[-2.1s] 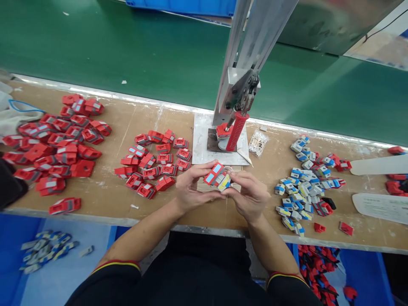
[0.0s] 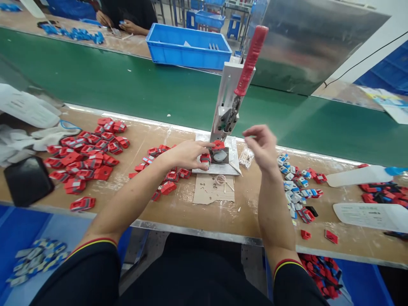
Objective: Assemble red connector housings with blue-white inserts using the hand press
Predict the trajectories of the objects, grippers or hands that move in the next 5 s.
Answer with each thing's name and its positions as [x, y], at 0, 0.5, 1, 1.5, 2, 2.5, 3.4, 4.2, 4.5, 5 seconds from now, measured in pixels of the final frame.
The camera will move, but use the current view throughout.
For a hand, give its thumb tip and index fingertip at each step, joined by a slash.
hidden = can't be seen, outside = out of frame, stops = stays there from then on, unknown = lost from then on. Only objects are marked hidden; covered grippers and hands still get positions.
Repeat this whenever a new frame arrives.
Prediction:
red press lever handle: [251, 59] [251, 59] [251, 59] [251, 59] [251, 59] [253, 59] [259, 85] [233, 151] stops
red housing with fitted blue-white insert: [218, 145] [242, 149] [263, 155] [246, 132] [261, 138] stops
red housing with fitted blue-white insert: [205, 158] [203, 151] [201, 148] [199, 150] [198, 147] [202, 144] [217, 144] stops
left hand: [207, 169]/[205, 162] [206, 157]/[204, 149] [194, 143]/[198, 145] [200, 153]/[198, 147] [202, 152]/[196, 141] [198, 147]/[198, 144] [217, 152]/[215, 142] [218, 153]/[219, 142] stops
right hand: [239, 136]/[242, 129] [239, 150]/[240, 145] [264, 154]/[247, 153] [247, 135]/[243, 129] [263, 106]/[275, 80] [239, 70]/[256, 39] [231, 99]/[242, 76] [231, 151]/[226, 148] [232, 146]/[239, 142] [227, 150]/[239, 147]

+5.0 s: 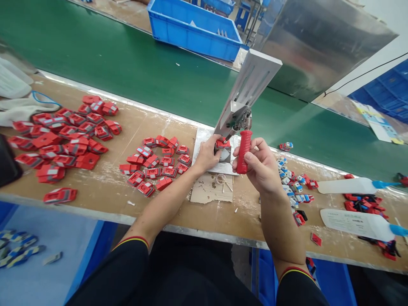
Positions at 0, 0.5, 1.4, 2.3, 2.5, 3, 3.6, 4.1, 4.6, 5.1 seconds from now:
red press lever handle: [244, 152] [248, 151] [245, 152] [234, 145] stops
red connector housing: hidden hidden hidden hidden hidden [181, 170] [183, 170] [192, 174] [212, 167] [215, 174]
wooden cotton swab: hidden hidden hidden hidden hidden hidden hidden [225, 181] [221, 179] [242, 176]
left hand: [219, 152]/[224, 140] [220, 151]/[225, 140] [219, 151]/[224, 139] [220, 149]/[224, 136] [220, 149]/[224, 135] [219, 150]/[223, 136] [183, 171]/[186, 164] [191, 177]/[191, 170] [214, 176]/[210, 164] [219, 185]/[214, 173]
right hand: [243, 153]/[251, 150] [247, 151]/[254, 149] [244, 155]/[251, 151] [224, 151]/[226, 149] [225, 149]/[223, 147] [237, 140]/[227, 141] [236, 178]/[237, 175] [227, 180]/[224, 183] [224, 180]/[221, 183] [245, 175]/[248, 179]

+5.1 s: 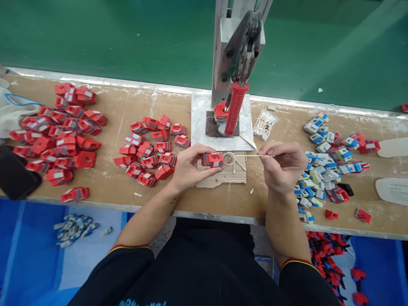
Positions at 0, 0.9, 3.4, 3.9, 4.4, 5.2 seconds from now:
red connector housing: [212, 159] [213, 162] hidden [202, 150] [205, 157] [203, 156]
blue-white insert with yellow stripe: hidden hidden hidden hidden [256, 155] [219, 159]
wooden cotton swab: [254, 156] [233, 157] hidden hidden hidden hidden
right hand: [258, 155]/[263, 159] [240, 159]/[242, 163] unknown

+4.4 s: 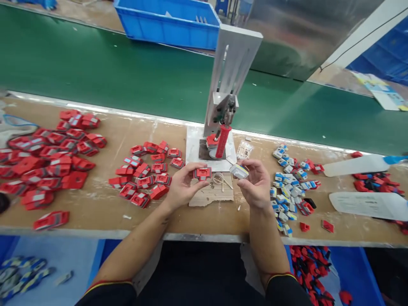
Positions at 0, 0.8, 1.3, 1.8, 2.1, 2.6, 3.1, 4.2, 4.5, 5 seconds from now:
red connector housing: [203, 173] [201, 174] [197, 175] [193, 169] [188, 167] [192, 168] [202, 178] [208, 183] [207, 184] [208, 187]
blue-white insert with yellow stripe: [240, 172] [212, 176] [257, 168] [254, 174] [253, 177] stops
small white-handled blade: [232, 162] [232, 162] [232, 162] [232, 162] [232, 162] [235, 164] [236, 175] [219, 184] [219, 185] [217, 188]
left hand: [210, 182]/[205, 167] [205, 179]/[211, 175] [209, 181]/[199, 169] [204, 175]/[191, 163] [198, 171]/[184, 160] [202, 173]/[189, 163] [212, 187]/[204, 172] [215, 191]/[213, 178] [215, 192]/[212, 179] [215, 196]/[214, 183]
right hand: [236, 181]/[241, 163] [210, 183]/[210, 175] [252, 173]/[256, 169] [240, 182]/[238, 182] [286, 176]/[282, 175] [237, 165]/[235, 164] [233, 179]/[233, 177] [217, 184]/[218, 193] [218, 184]/[219, 194] [213, 190]/[217, 198]

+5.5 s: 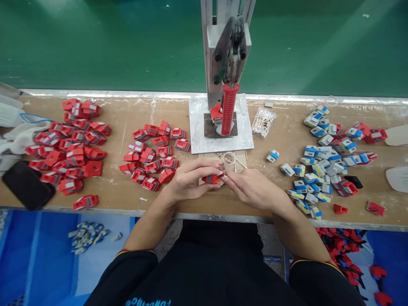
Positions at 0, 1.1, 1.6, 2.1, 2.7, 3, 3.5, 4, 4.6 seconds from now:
red connector housing: [213, 178] [211, 176] [211, 177] [210, 183] [208, 190] [209, 192] [200, 177] [190, 160] [191, 152]
small white-handled blade: [225, 176] [225, 172] [225, 173] [223, 181] [220, 187] [220, 191] [267, 168] [254, 146] [244, 134]
left hand: [221, 186]/[222, 174] [221, 184]/[219, 171] [220, 184]/[218, 171] [217, 193]/[219, 181] [211, 202]/[222, 194] [211, 205]/[220, 198] [205, 190]/[207, 178] [202, 164]/[195, 157] [202, 163]/[194, 145]
right hand: [220, 178]/[227, 184] [220, 176]/[228, 180] [220, 176]/[228, 181] [220, 186]/[232, 188] [220, 192]/[228, 194] [225, 195]/[232, 199] [266, 171]/[273, 185] [267, 155]/[258, 146] [255, 123]/[253, 120]

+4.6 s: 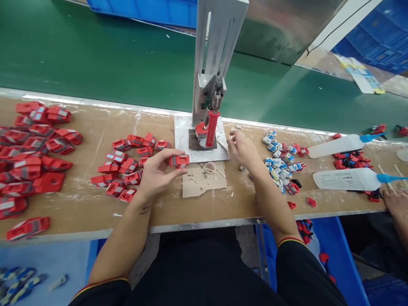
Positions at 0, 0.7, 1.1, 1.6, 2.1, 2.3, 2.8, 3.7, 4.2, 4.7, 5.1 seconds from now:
red press lever handle: [212, 128] [212, 128] [212, 128] [212, 128] [212, 128] [212, 128] [212, 128] [212, 128] [258, 2] outside outside
red housing with fitted blue-white insert: [201, 130] [201, 130] [201, 130] [201, 130] [201, 130] [201, 130] [201, 130] [200, 131] [209, 129] [258, 150] [250, 119]
red connector housing: [179, 161] [196, 166] [194, 166] [195, 167] [194, 164] [195, 162] [207, 183] [194, 161] [251, 103] [210, 114] [135, 172]
blue-white insert with yellow stripe: hidden [230, 165] [213, 165] [208, 166] [199, 168] [200, 168] [205, 192] [198, 172] [251, 123] [208, 131] [121, 182]
left hand: [189, 170]/[182, 155] [205, 177]/[199, 161] [205, 174]/[198, 159] [203, 173]/[199, 160] [196, 172]/[199, 166] [199, 176]/[199, 163] [214, 201]/[209, 179] [196, 171]/[209, 145] [242, 126]/[279, 11] [207, 142]/[205, 39] [111, 178]/[117, 168]
right hand: [230, 140]/[228, 137] [226, 173]/[235, 162] [213, 172]/[219, 161] [211, 177]/[217, 162] [197, 178]/[204, 168] [200, 178]/[204, 167] [224, 174]/[201, 176] [204, 143]/[208, 122] [203, 135]/[207, 122] [265, 151]/[249, 139] [251, 117]/[247, 115]

